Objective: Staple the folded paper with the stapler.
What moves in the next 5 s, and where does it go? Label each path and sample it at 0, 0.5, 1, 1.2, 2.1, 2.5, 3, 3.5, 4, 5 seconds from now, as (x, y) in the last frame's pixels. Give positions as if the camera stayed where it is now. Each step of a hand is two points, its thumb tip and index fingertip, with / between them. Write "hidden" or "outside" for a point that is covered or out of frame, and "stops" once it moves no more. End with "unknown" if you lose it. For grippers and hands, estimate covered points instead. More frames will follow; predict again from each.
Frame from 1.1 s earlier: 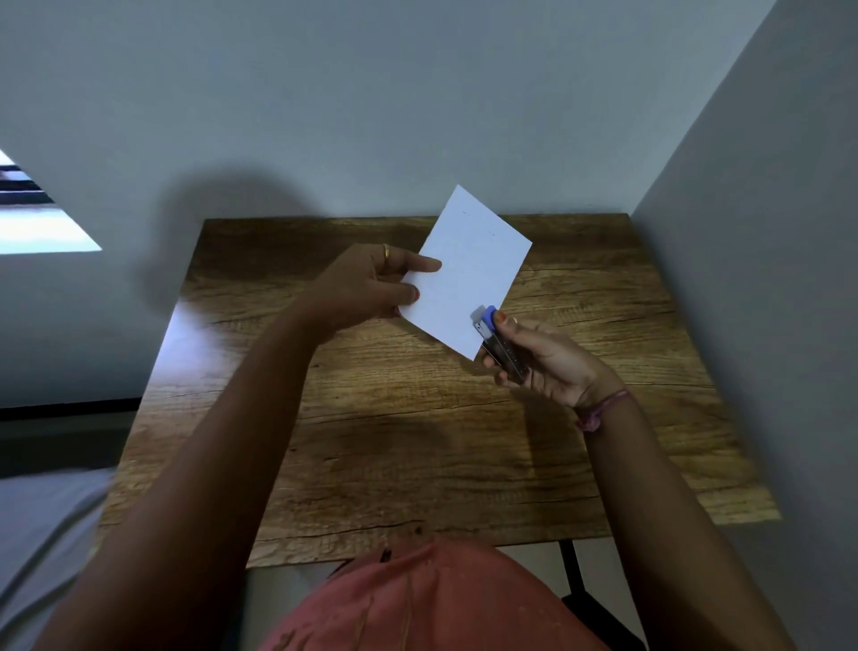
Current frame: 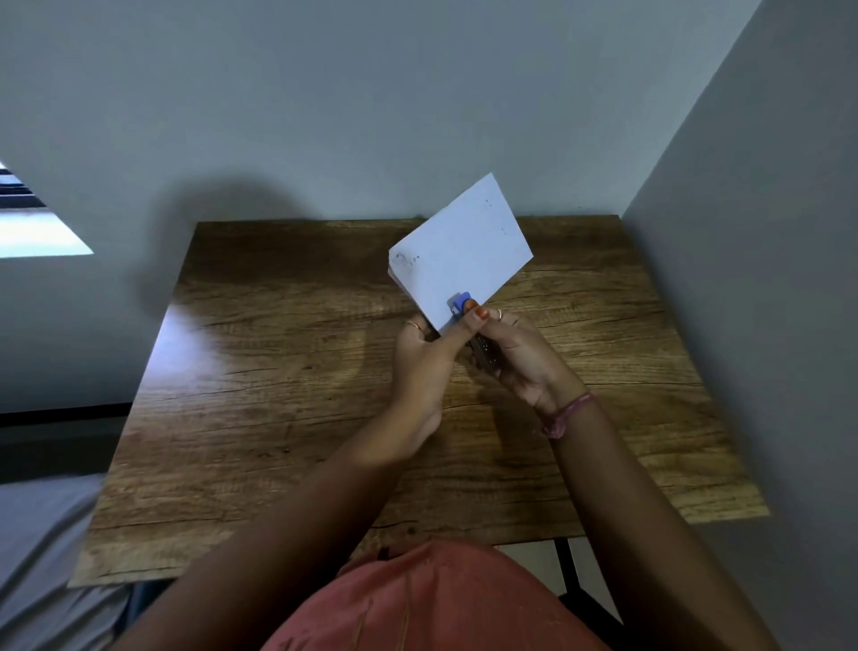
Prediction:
folded white paper: (460, 254) (463, 250) (461, 252) (459, 252) (448, 254) (447, 256) (449, 258) (465, 266) (448, 265) (347, 310)
blue and silver stapler: (476, 330) (470, 329) (485, 316) (495, 312) (480, 313) (479, 321) (478, 320) (497, 324) (507, 328) (492, 321)
left hand: (485, 316)/(464, 305) (473, 314)/(462, 305) (436, 293)/(439, 286) (432, 290)/(431, 281) (497, 318)/(478, 295) (492, 297)/(462, 275) (480, 303)/(465, 279) (404, 291)/(403, 277) (397, 309)/(392, 296) (345, 355)/(337, 353)
right hand: (461, 317)/(451, 322) (456, 311)/(453, 317) (482, 292)/(466, 309) (493, 289)/(475, 302) (478, 294)/(459, 298) (471, 301)/(456, 301) (465, 298)/(458, 304) (488, 293)/(477, 300) (506, 303)/(489, 311) (487, 328)/(504, 315)

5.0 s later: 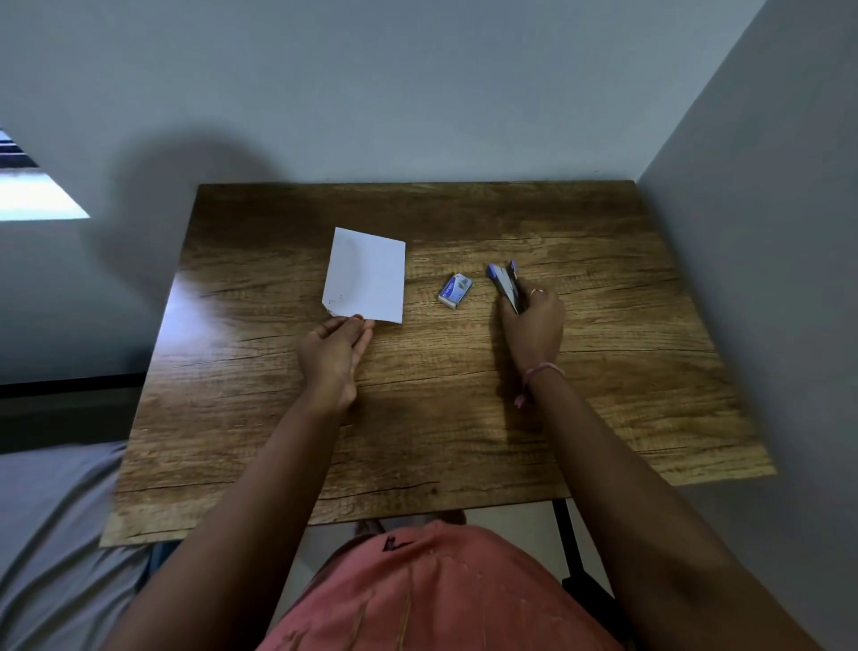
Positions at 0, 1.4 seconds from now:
left hand: (363, 322)/(354, 319) (399, 259)/(394, 256)
right hand: (504, 295)/(520, 282) (502, 278)/(525, 254)

